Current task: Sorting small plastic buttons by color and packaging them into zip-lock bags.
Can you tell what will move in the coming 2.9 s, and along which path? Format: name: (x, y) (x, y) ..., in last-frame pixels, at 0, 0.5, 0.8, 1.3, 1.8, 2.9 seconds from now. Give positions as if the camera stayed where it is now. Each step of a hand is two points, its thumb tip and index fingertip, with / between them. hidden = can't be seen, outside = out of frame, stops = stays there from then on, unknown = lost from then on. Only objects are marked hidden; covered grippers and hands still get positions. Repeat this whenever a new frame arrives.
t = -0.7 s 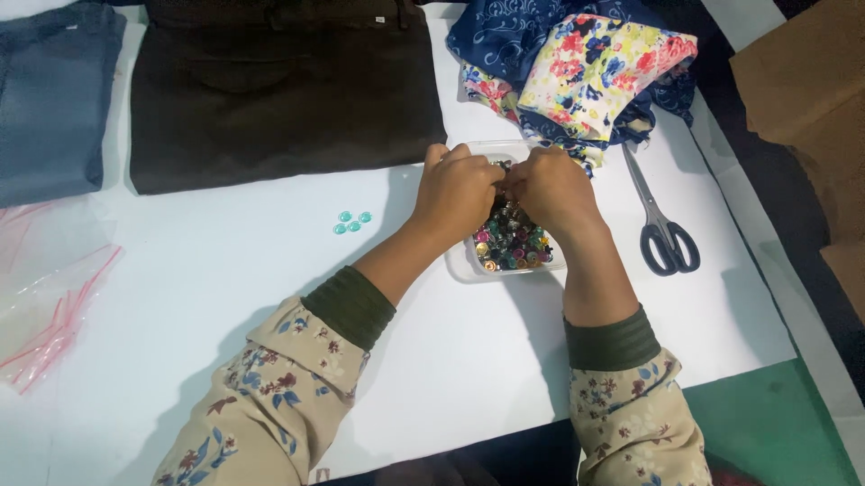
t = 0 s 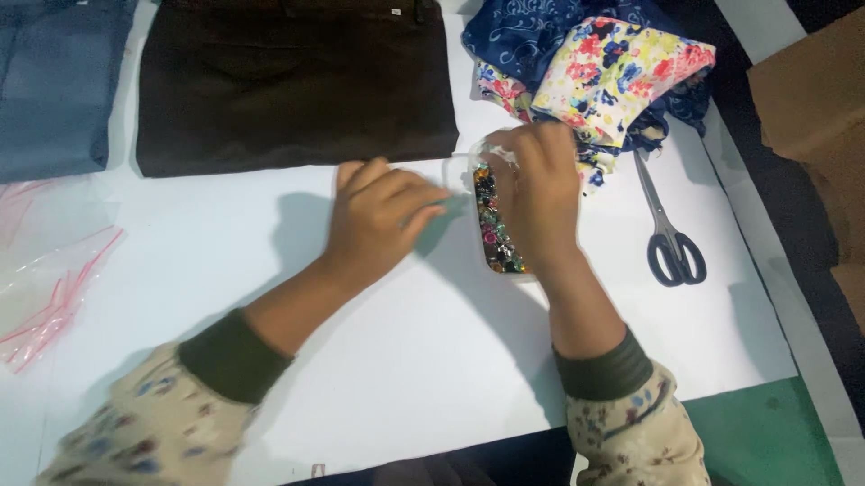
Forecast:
translucent teal button: (453, 203) (344, 245) (347, 243) (352, 238) (352, 238) hidden
translucent teal button: (497, 151) (369, 234) (368, 236) (368, 235) (368, 234) hidden
left hand: (444, 204)/(444, 195) (345, 248)/(346, 238) (344, 246)/(344, 232) (460, 244)/(470, 229) (499, 230)/(502, 220) (435, 222)/(441, 217)
right hand: (490, 146)/(492, 147) (374, 235)/(371, 228) (372, 238)/(365, 228) (536, 176)/(532, 170) (538, 206)/(527, 195) (479, 178)/(483, 172)

